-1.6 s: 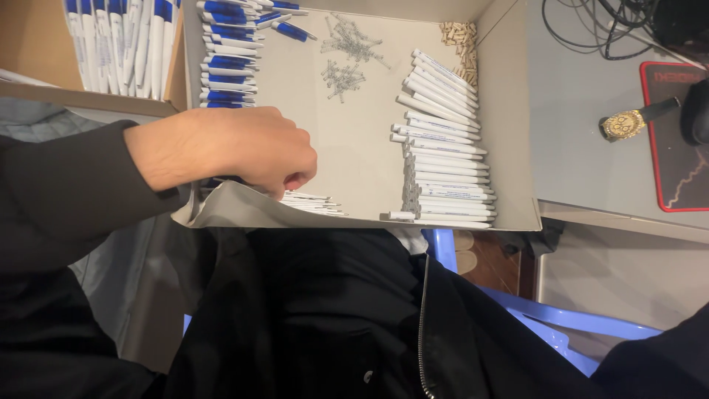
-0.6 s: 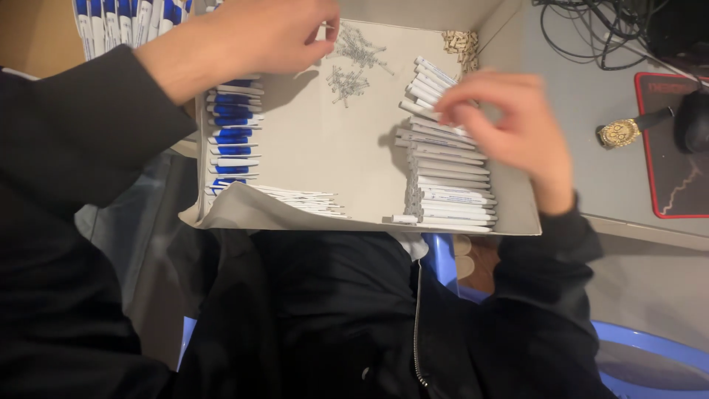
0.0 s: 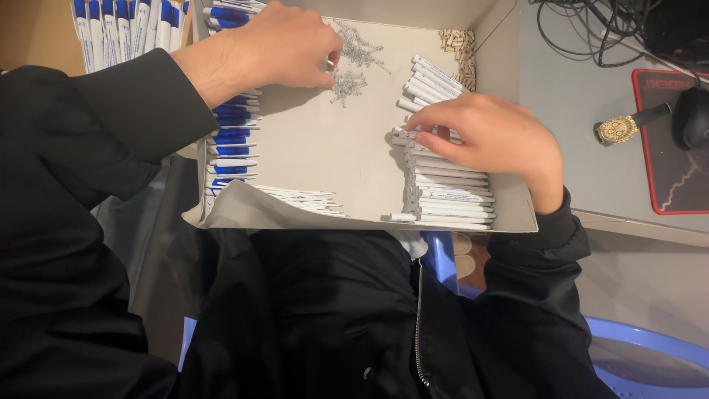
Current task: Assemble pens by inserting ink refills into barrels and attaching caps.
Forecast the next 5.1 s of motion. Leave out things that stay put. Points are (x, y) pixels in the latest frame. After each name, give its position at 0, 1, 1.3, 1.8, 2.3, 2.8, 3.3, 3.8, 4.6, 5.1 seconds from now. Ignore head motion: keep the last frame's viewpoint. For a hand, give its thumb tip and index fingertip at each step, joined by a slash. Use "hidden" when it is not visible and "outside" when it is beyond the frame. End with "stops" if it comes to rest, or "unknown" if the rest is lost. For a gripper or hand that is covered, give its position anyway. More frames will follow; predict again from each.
thin white ink refill: (329, 62) (335, 53) (351, 55) (367, 87) (370, 92) (371, 90) (363, 87) (364, 86) (365, 90) (357, 76)
white pen barrel: hidden (434, 135) (458, 98) (427, 83) (436, 82) stops
small metal spring: hidden hidden hidden (380, 82) (391, 85) (392, 87) (390, 87) (393, 85) (391, 87) (396, 80)
left hand: (330, 81)/(327, 65) (326, 59)/(338, 46) (349, 65)/(357, 41) (373, 92)/(362, 61) (382, 104)/(379, 61) (390, 104)/(374, 68) (389, 103)/(379, 74) (390, 100)/(383, 70) (389, 105)/(381, 73) (388, 82)/(363, 103)
right hand: (422, 133)/(414, 135) (431, 139)/(426, 138) (445, 104)/(433, 101) (388, 95)/(397, 106) (407, 94)/(404, 108) (401, 98)/(413, 102) (400, 97)/(411, 92) (403, 96)/(411, 91) (408, 88)/(411, 99) (401, 84)/(410, 78)

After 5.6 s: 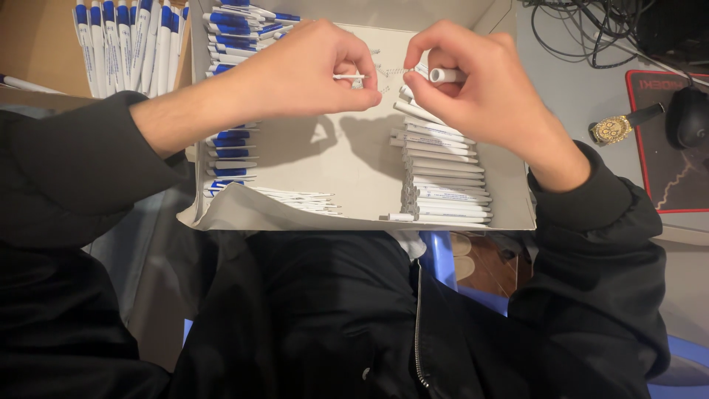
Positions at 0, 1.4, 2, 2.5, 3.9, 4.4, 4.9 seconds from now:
thin white ink refill: (347, 76) (371, 78) (380, 90) (375, 73) hidden hidden hidden
white pen barrel: (446, 75) (448, 92) (439, 97) (419, 83) (384, 120) (377, 141) (375, 141)
small metal spring: (397, 72) (402, 83) (392, 91) (383, 74) hidden hidden hidden
blue pen cap with white clip: hidden (295, 41) (295, 41) (295, 41) (295, 41) (306, 45) (314, 48)
left hand: (372, 94)/(366, 104) (358, 82)/(356, 91) (371, 90)/(362, 95) (361, 71)/(345, 72) (299, 25)/(302, 22) (279, 34)/(296, 37) (297, 47)/(308, 42)
right hand: (412, 73)/(417, 68) (417, 89)/(423, 81) (401, 94)/(409, 90) (404, 87)/(380, 73) (372, 132)/(365, 127) (375, 151)/(365, 147) (375, 149)/(367, 147)

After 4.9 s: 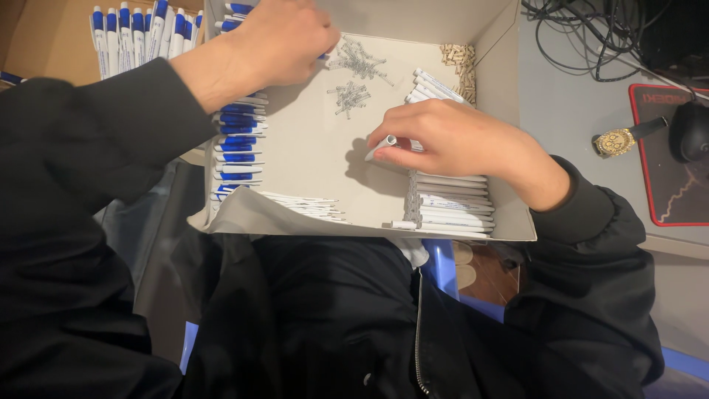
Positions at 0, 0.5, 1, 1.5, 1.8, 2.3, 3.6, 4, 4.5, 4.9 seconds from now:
blue pen cap with white clip: (322, 57) (333, 162) (343, 161) hidden hidden hidden (328, 162) (330, 151) (335, 131) (340, 110)
small beige pen click insert: hidden hidden hidden hidden hidden (441, 51) (392, 130) (389, 130) (385, 132) (382, 133)
left hand: (305, 55)/(316, 50) (337, 128)/(375, 130) (311, 140)/(387, 138) (302, 137)/(384, 134) (299, 136)/(381, 134) (298, 137)/(380, 132) (305, 144)/(380, 133) (301, 136)/(382, 135) (312, 134)/(348, 124) (327, 106)/(344, 96)
right hand: (379, 156)/(371, 153) (381, 147)/(394, 148) (440, 66)/(433, 44) (459, 53)/(455, 54) (456, 58)/(454, 60) (453, 53)/(455, 49) (407, 127)/(401, 132) (396, 130)/(396, 127) (384, 128)/(386, 123) (381, 137)/(378, 130)

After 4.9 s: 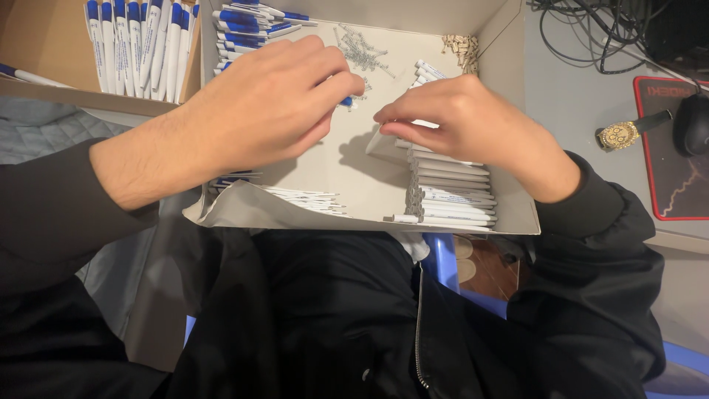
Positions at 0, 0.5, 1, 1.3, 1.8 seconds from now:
white pen barrel: (374, 139) (375, 139) (377, 136) (380, 142) (389, 111)
blue pen cap with white clip: (346, 101) (358, 103) (367, 111) (365, 107) (359, 99)
left hand: (328, 99)/(347, 89) (356, 108)/(359, 102) (364, 115)/(371, 111) (364, 113)/(368, 108) (358, 117)/(370, 96)
right hand: (384, 131)/(380, 124) (380, 142)/(367, 140) (378, 143)/(385, 147) (379, 145)/(392, 147) (386, 125)/(389, 120)

